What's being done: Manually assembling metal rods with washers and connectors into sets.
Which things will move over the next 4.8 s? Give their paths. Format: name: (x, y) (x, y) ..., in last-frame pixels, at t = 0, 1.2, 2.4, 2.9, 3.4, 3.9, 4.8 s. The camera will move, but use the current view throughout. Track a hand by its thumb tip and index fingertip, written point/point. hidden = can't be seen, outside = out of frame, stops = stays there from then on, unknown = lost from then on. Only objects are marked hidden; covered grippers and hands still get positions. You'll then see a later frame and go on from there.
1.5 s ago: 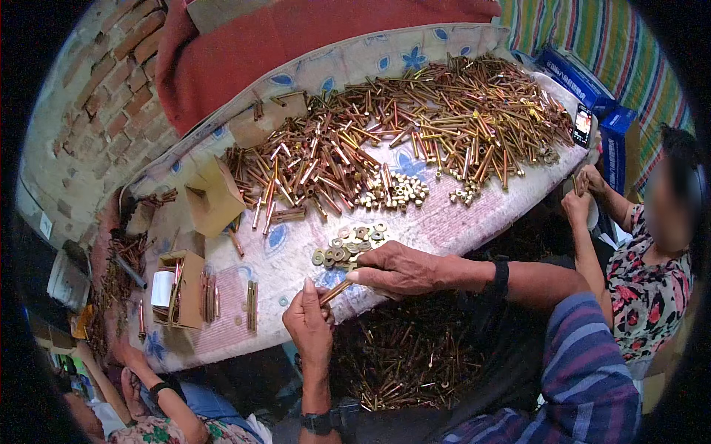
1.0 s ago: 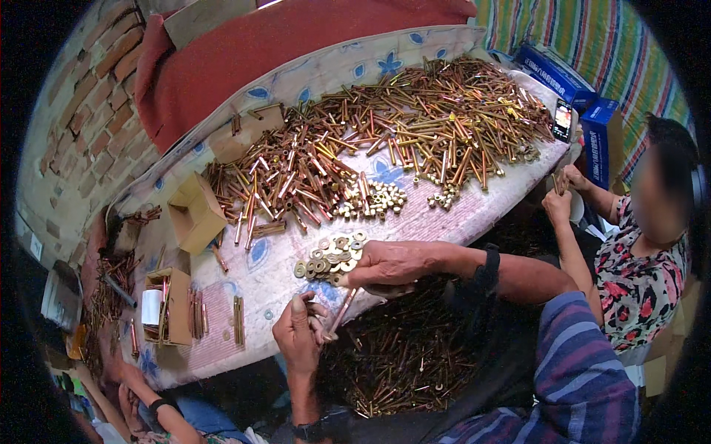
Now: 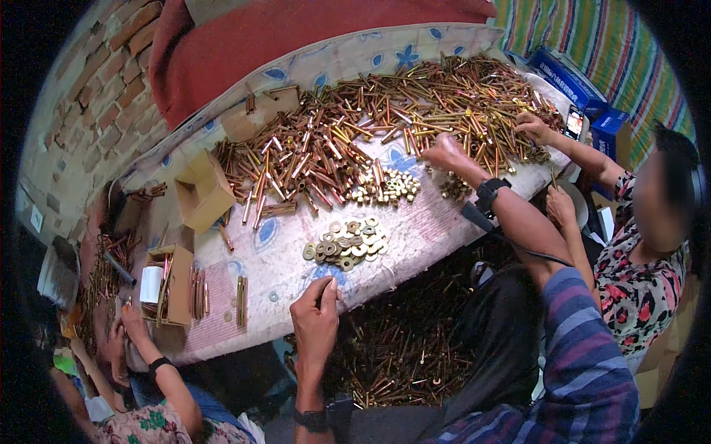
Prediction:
brass-colored bolt: hidden (334, 266) (346, 267) (345, 267) (338, 258) (341, 261) (357, 267)
metal sleeve tube: hidden hidden hidden hidden hidden (367, 168) (350, 217)
flat metal washer: hidden hidden (353, 242) (352, 243) (334, 282) hidden hidden
left hand: (332, 285)/(333, 282) (328, 285)/(329, 280) (343, 287)/(348, 291) (344, 284)/(350, 284) (338, 281)/(345, 284) (341, 283)/(348, 292) (363, 288)/(370, 295)
right hand: (424, 152)/(437, 158) (373, 222)/(372, 209) (362, 239)/(349, 238) (356, 251)/(348, 251) (378, 177)/(395, 177) (372, 185)/(378, 193) (362, 231)/(352, 235)

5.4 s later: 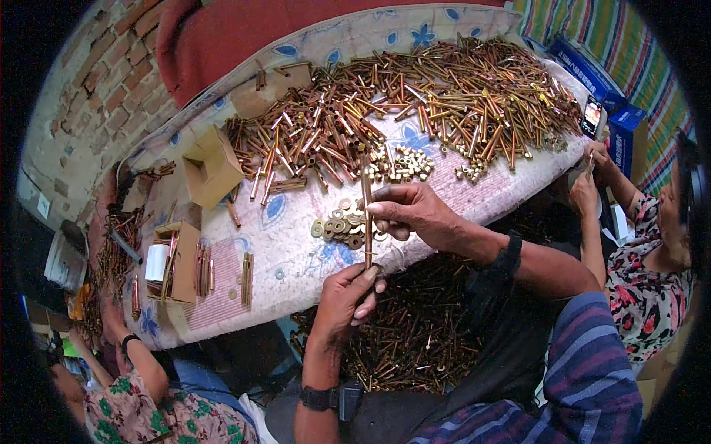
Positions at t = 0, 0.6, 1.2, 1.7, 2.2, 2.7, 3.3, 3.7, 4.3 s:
brass-colored bolt: (369, 246) (362, 258) (367, 247) (369, 251) (374, 254) (377, 260) stops
metal sleeve tube: (367, 194) (365, 245) (368, 242) (372, 245) (375, 252) (378, 258) stops
small cone nut: hidden hidden hidden (384, 217) (390, 230) (391, 236) (386, 244) hidden hidden
left hand: (373, 269)/(383, 277) (370, 271)/(375, 275) (368, 268)/(374, 279) (368, 270)/(373, 277) (366, 275)/(370, 276) (370, 282)/(372, 291) (367, 281)/(368, 283) stops
right hand: (375, 206)/(365, 211) (370, 246)/(371, 244) (422, 184)/(432, 179) (393, 218)/(390, 210) (397, 236)/(388, 224) (399, 242)/(388, 231) (391, 239)/(408, 230) (386, 237)/(403, 233) (386, 239)/(406, 241)

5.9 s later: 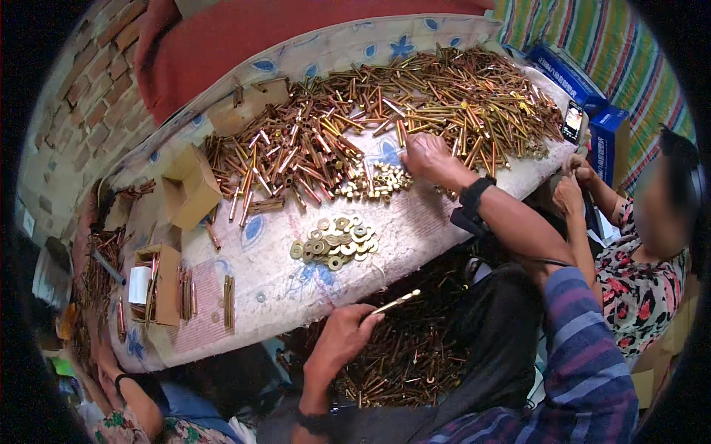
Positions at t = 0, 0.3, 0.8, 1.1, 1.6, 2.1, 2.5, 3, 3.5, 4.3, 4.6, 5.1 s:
brass-colored bolt: (393, 304) (407, 319) hidden hidden hidden hidden hidden hidden hidden hidden hidden hidden
metal sleeve tube: (393, 304) (407, 319) hidden hidden hidden hidden hidden hidden hidden hidden hidden hidden
small cone nut: (416, 293) (422, 314) hidden hidden hidden hidden hidden hidden hidden hidden hidden hidden
brass-colored bolt: hidden hidden hidden (356, 212) (311, 283) (334, 264) (347, 268) (358, 270) (350, 272) (341, 262) stops
flat metal washer: hidden hidden hidden hidden hidden hidden (364, 239) (360, 246) (352, 253) (343, 283) (343, 280) (336, 279)
left hand: (378, 314)/(374, 310) (396, 325)/(389, 322) (403, 321)/(395, 310) (374, 292)/(380, 296) (319, 279)/(337, 284) (346, 280)/(355, 290) (357, 287)/(363, 295) (362, 292)/(365, 297) (353, 290)/(353, 284) (348, 288)/(356, 288) (347, 287)/(355, 283) (342, 288)/(347, 280)
right hand: (404, 154)/(414, 149) (406, 150)/(414, 146) (412, 152)/(422, 159) (385, 220)/(387, 229) (363, 239)/(362, 226) (365, 223)/(375, 222) (365, 236)/(379, 229) (360, 242)/(363, 246) (353, 250)/(353, 260) (366, 183)/(381, 180) (368, 176)/(388, 182) (365, 220)/(372, 220)

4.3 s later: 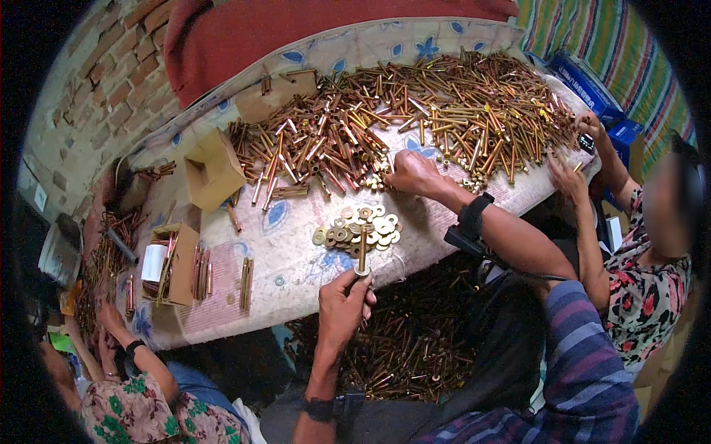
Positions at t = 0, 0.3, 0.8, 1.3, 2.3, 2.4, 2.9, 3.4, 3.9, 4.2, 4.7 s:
brass-colored bolt: (362, 251) (364, 249) (360, 250) (364, 252) (368, 261) (363, 259) (356, 266) (361, 257) (362, 261) (362, 265) (363, 274)
metal sleeve tube: hidden hidden (376, 208) (382, 222) (371, 253) (365, 254) (357, 261) (362, 254) (364, 258) (364, 263) (364, 271)
small cone nut: hidden hidden hidden hidden hidden hidden hidden (373, 231) (376, 238) (380, 243) (379, 252)
left hand: (368, 277)/(374, 277) (366, 276)/(374, 273) (361, 277)/(366, 270) (362, 278)/(367, 280) (367, 280)/(372, 271) (365, 276)/(368, 271) (360, 283)/(361, 278) (363, 278)/(364, 275) (355, 282)/(358, 274) (351, 285)/(355, 278) (356, 295)/(361, 290)
right hand: (389, 178)/(403, 176) (391, 171)/(411, 178) (391, 210)/(396, 212) (392, 215)/(396, 215) (379, 252)/(371, 247) (391, 223)/(376, 216) (389, 204)/(394, 201) (385, 235)/(382, 225) (388, 241)/(380, 229) (391, 248)/(386, 237) (385, 255)/(388, 245)

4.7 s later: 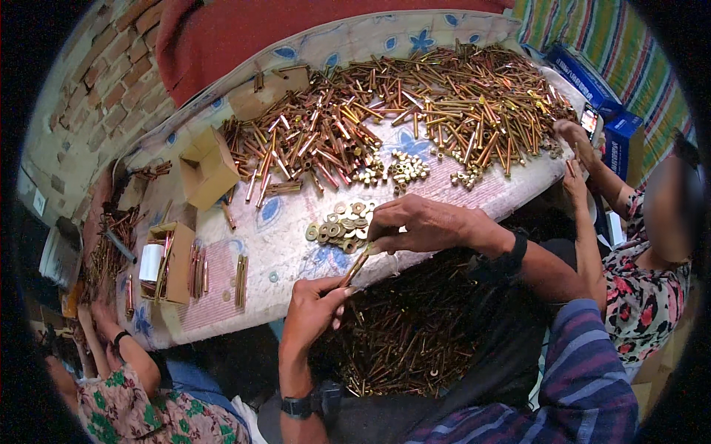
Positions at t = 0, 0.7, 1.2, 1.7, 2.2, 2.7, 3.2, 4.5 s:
brass-colored bolt: (355, 269) (355, 272) (358, 271) (368, 273) (372, 274) (397, 284) hidden hidden
metal sleeve tube: (357, 266) (356, 270) (359, 268) (370, 270) (373, 272) (397, 284) hidden hidden
small cone nut: (370, 248) hidden hidden hidden hidden (418, 270) hidden hidden
left hand: (348, 290)/(354, 285) (352, 289)/(358, 282) (354, 287)/(358, 282) (361, 290)/(364, 287) (367, 292)/(368, 290) (380, 300)/(377, 296) (407, 321)/(400, 302) (346, 272)/(350, 284)
right hand: (375, 251)/(379, 240) (371, 248)/(395, 241) (372, 256)/(395, 242) (382, 262)/(396, 251) (379, 251)/(411, 255) (409, 144)/(421, 145) (413, 131)/(425, 133) (363, 207)/(365, 200)

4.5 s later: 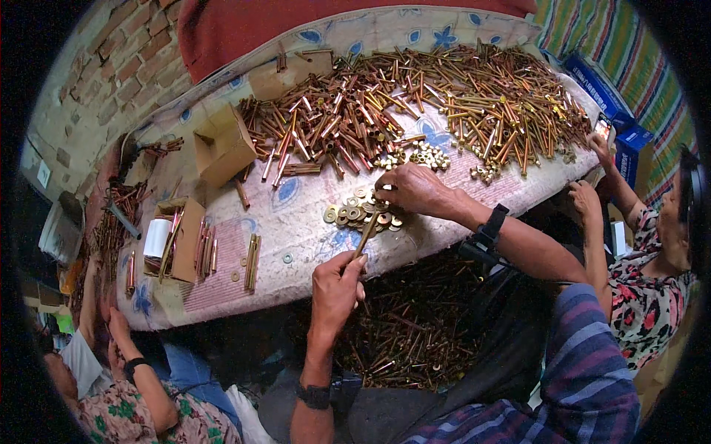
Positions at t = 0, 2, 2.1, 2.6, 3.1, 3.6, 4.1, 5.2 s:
metal sleeve tube: hidden hidden hidden hidden (386, 191) (379, 203) (354, 224) (364, 231)
right hand: (382, 194)/(383, 188) (379, 240)/(365, 233) (385, 198)/(372, 192) (405, 141)/(411, 136) (387, 186)/(386, 196) (378, 205)/(377, 215) (386, 201)/(377, 191) (387, 203)/(387, 197)

